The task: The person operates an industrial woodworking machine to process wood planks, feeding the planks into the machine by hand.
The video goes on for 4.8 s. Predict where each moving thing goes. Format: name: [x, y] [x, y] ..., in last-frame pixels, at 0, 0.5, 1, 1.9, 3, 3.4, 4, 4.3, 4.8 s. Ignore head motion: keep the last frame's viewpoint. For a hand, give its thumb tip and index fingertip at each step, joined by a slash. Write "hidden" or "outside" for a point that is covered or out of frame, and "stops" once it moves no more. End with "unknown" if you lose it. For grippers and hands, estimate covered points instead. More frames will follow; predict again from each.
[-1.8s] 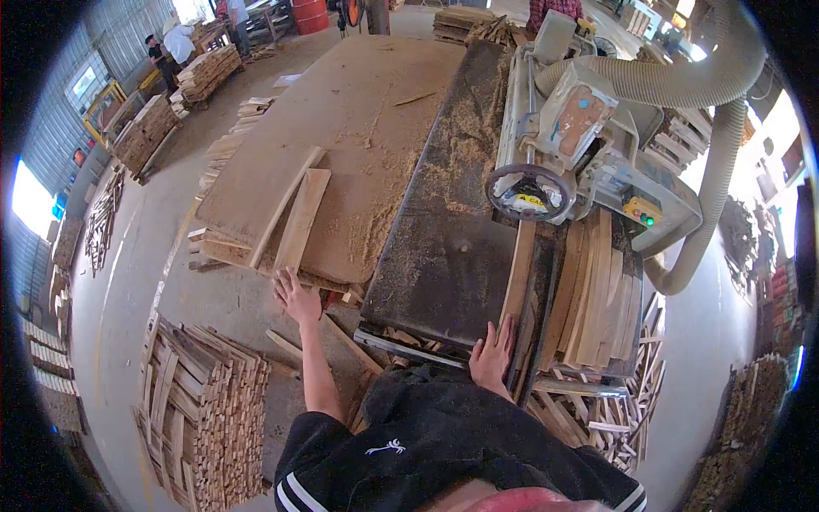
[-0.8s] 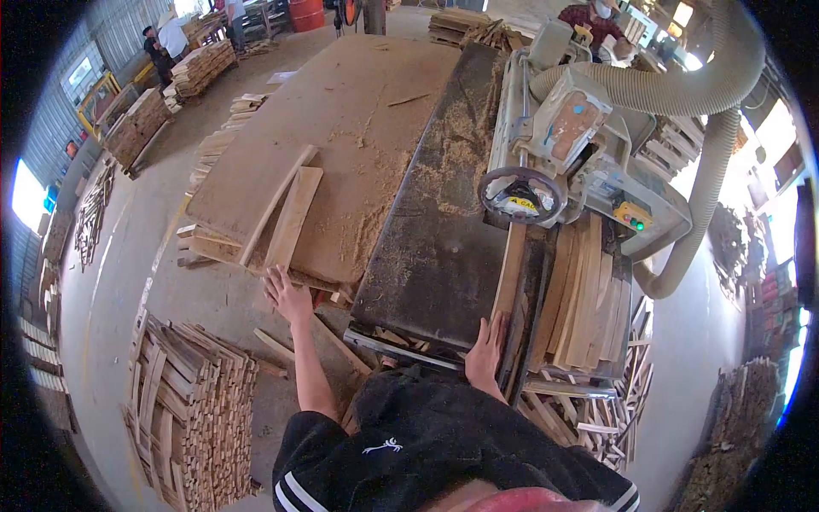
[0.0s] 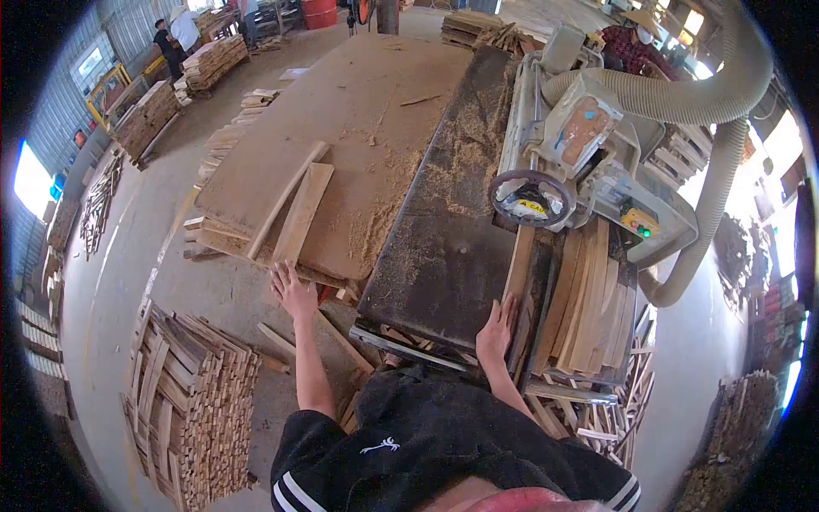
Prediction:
narrow brown wood plank: [518, 266] [521, 254] [525, 241] [517, 257] [523, 257] stops
wide pale wood plank: [302, 214] [302, 214] [301, 219] [348, 272] [454, 284] [453, 279] stops
right hand: [494, 323]/[498, 300] [500, 294]/[505, 275] [504, 259]/[505, 249] [505, 293]/[503, 285] [505, 297]/[511, 283] [509, 298]/[514, 279] [513, 274]/[540, 266] stops

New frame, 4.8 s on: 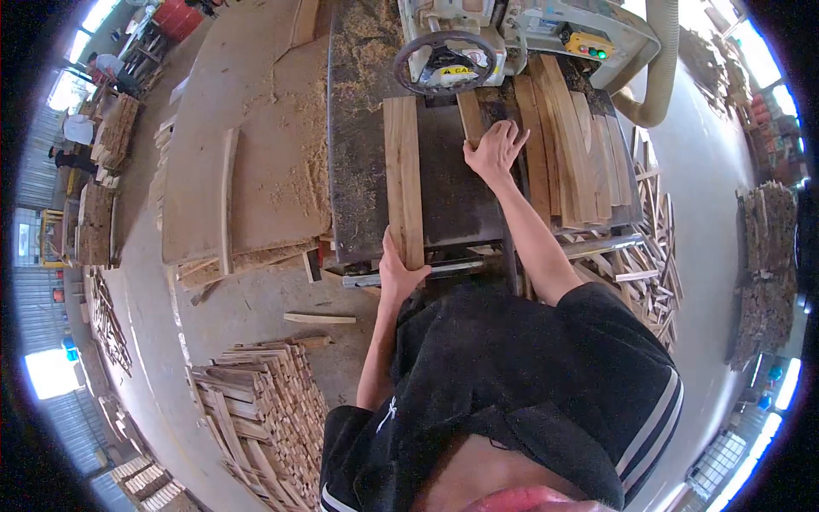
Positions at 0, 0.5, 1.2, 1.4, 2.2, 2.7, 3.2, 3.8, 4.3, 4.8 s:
wide pale wood plank: [403, 180] [403, 182] [404, 181] [403, 177] [404, 185] [394, 178] [392, 179] [320, 168] [258, 160] [256, 163]
left hand: [428, 264]/[388, 224] [428, 268]/[390, 228] [428, 267]/[392, 226] [428, 263]/[390, 223] [424, 275]/[381, 235] [419, 268]/[381, 226] [417, 267]/[377, 228] [346, 242]/[309, 214] [261, 197]/[227, 188] [260, 206]/[224, 204]
right hand: [470, 142]/[500, 127] [469, 140]/[499, 131] [466, 138]/[466, 158] [465, 133]/[462, 150] [459, 131]/[455, 144] [566, 54]/[571, 51] [567, 48]/[563, 43] [520, 15]/[514, 20] [413, 20]/[415, 25] [294, 68]/[303, 55]

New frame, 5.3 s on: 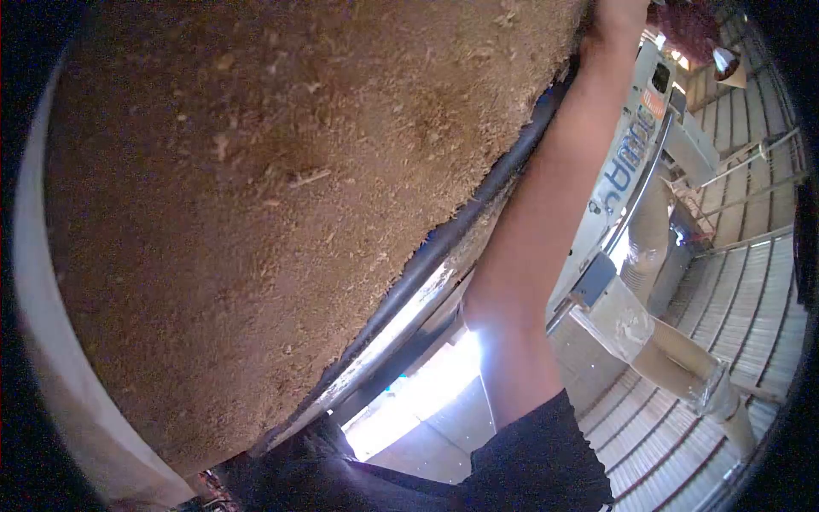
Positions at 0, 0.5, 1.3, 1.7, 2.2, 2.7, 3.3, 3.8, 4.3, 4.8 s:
wide tan plank with pale edge: hidden hidden [710, 158] outside [389, 493] [369, 460] [363, 445] [413, 478] [405, 481] [405, 468]
slim reddish-brown plank: hidden hidden [600, 129] [354, 357] [371, 403] stops
dark machine handwheel: [518, 362] [518, 362] [518, 362] [518, 362] [518, 362] [490, 292] [539, 406] [509, 342] [518, 359] [514, 348]
right hand: outside outside [277, 471]/[458, 392] outside/[278, 507] [552, 415]/[578, 397] [501, 312]/[494, 290] [550, 423]/[548, 427] [525, 387]/[536, 372] [523, 396]/[533, 388] [371, 410]/[370, 404]

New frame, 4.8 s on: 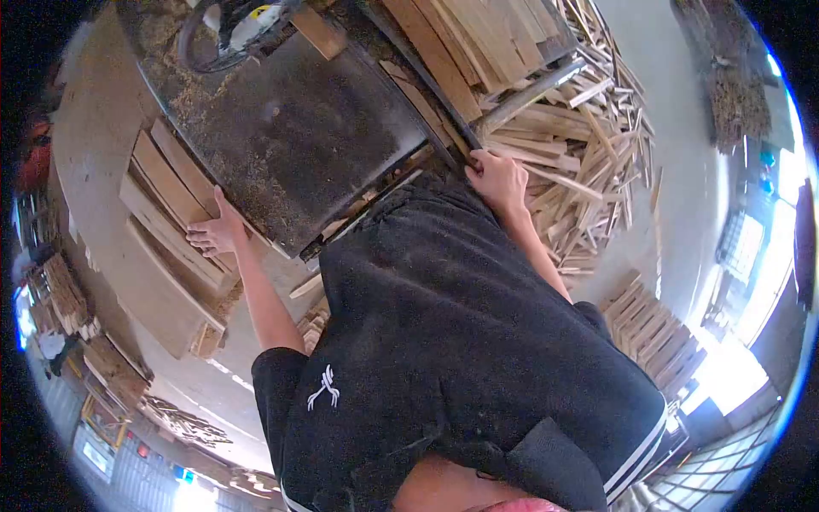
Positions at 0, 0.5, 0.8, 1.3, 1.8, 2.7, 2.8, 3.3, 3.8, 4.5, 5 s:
dark machine handwheel: [238, 28] [238, 28] [238, 28] [238, 28] [238, 28] [238, 28] [238, 28] [238, 28] [244, 10] [243, 10] [249, 19]
thin pointed wood stick: hidden [477, 110] [489, 89] [440, 96] [438, 111] [372, 62] [361, 61] [304, 93] [303, 72] [288, 48] [292, 39]
right hand: [467, 166]/[471, 159] [486, 128]/[485, 121] [500, 94]/[496, 91] [468, 86]/[456, 88] [470, 102]/[485, 146] [433, 88]/[424, 99] [422, 86]/[413, 96] [288, 87]/[288, 98] [243, 14]/[241, 46] outside/[234, 24] [228, 7]/[247, 22]

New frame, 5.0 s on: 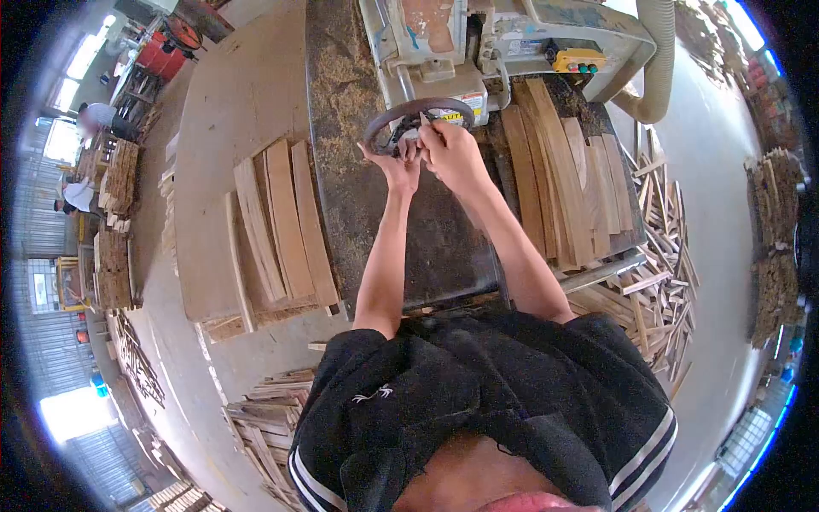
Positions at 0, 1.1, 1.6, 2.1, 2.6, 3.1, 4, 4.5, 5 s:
thin pointed wood stick: [450, 179] hidden hidden [397, 165] [381, 143] [415, 154] [411, 173] [440, 195] hidden
left hand: [355, 146]/[401, 147] [403, 108]/[387, 115] [384, 148]/[424, 133] [328, 169]/[348, 158] [402, 167]/[448, 150] [406, 143]/[450, 141] [424, 183]/[447, 209] [442, 203]/[452, 220] [561, 195]/[560, 194]
right hand: [421, 126]/[426, 143] [471, 157]/[478, 155] [466, 157]/[472, 158] [389, 166]/[399, 177] [375, 149]/[389, 163] [400, 131]/[400, 148] [393, 124]/[394, 148] [427, 156]/[428, 171] [576, 153]/[563, 161]

